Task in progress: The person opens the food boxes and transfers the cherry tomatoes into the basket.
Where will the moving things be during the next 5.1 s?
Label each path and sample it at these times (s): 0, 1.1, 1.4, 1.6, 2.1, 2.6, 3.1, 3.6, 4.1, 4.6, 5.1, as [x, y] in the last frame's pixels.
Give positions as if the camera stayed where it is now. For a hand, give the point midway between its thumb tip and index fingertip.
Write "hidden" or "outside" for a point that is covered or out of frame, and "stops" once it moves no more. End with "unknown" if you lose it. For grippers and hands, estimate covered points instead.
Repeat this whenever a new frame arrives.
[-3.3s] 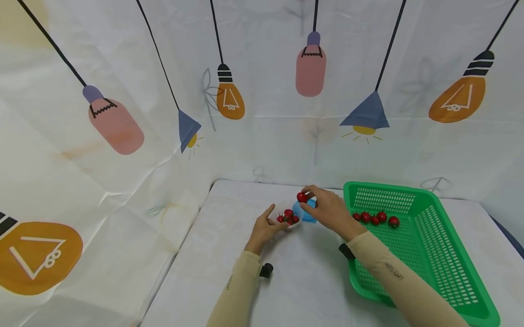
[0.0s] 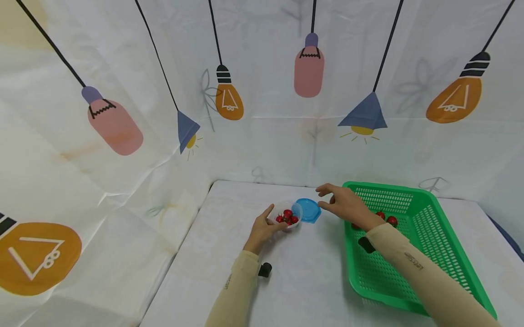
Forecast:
red cherry tomato: [287, 220] hidden hidden [285, 216] [286, 215] [288, 206] [299, 200] [318, 195] [348, 197] [368, 213] [373, 229]
right hand: [319, 200] [283, 209] [284, 219] [284, 221] [284, 220] [287, 210] [297, 203] [317, 197] [348, 200] [369, 214] [374, 222]

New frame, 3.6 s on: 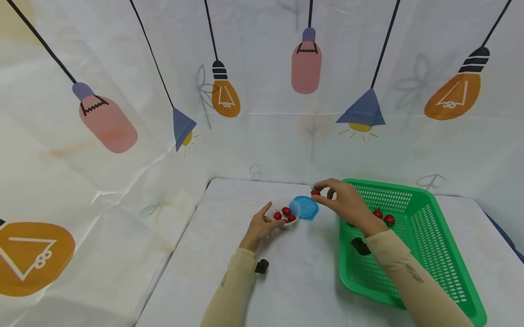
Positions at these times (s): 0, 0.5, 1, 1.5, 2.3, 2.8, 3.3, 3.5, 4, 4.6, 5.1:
red cherry tomato: [315, 193] [346, 195] [366, 211] [370, 227] stops
right hand: [315, 195] [346, 198] [367, 212] [372, 220] [365, 209] [350, 205] [327, 201] [315, 200] [291, 195] [282, 201] [281, 214]

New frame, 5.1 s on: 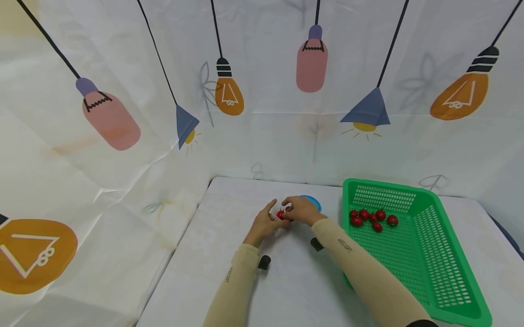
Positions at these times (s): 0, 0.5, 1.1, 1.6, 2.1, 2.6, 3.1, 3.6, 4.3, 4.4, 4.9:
red cherry tomato: [280, 214] [280, 214] [281, 214] [280, 214] [281, 211] [283, 201] [298, 190] [325, 192] [357, 208] [358, 210] [362, 241]
right hand: [284, 213] [283, 216] [283, 216] [282, 218] [282, 215] [284, 204] [299, 192] [326, 193] [358, 209] [359, 211] [361, 214]

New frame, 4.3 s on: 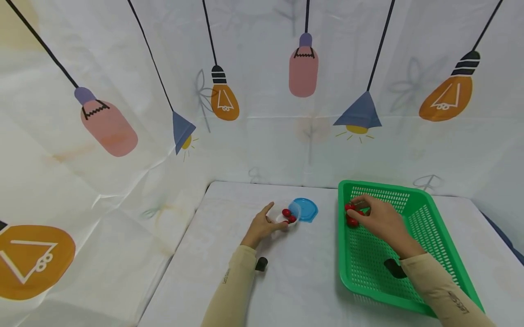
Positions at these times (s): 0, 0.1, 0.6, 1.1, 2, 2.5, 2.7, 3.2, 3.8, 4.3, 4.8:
red cherry tomato: [350, 208] [351, 209] [352, 240] stops
right hand: [352, 209] [353, 211] [355, 215] [348, 210] [300, 202] [286, 215] [285, 219] [283, 225] [286, 225] [286, 221] [287, 216]

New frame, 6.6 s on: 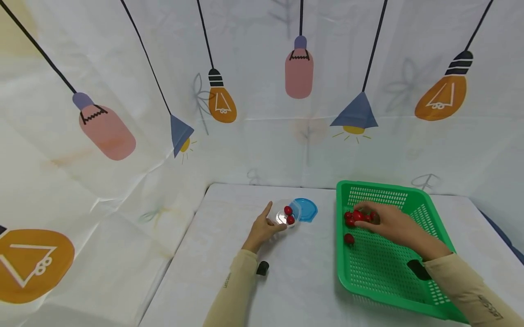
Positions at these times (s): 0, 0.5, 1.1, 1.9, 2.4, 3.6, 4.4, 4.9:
red cherry tomato: [358, 216] [360, 233] [401, 270] stops
right hand: [358, 220] [363, 234] [364, 227] [337, 207] [311, 202] [287, 221] stops

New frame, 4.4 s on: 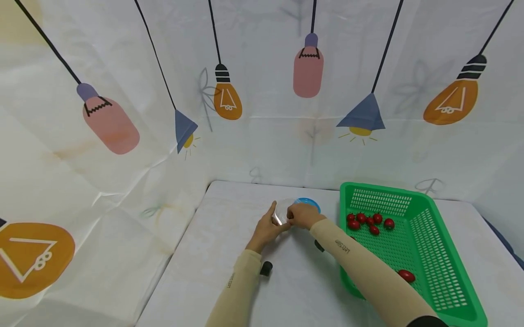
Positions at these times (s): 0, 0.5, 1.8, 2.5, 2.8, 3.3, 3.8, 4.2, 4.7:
red cherry tomato: [290, 214] [289, 213] [300, 201] [323, 203] [339, 205] [361, 222] [361, 237] stops
right hand: [290, 225] [289, 223] [298, 207] [322, 207] [339, 211] [363, 227] [362, 238] [361, 235] [350, 217]

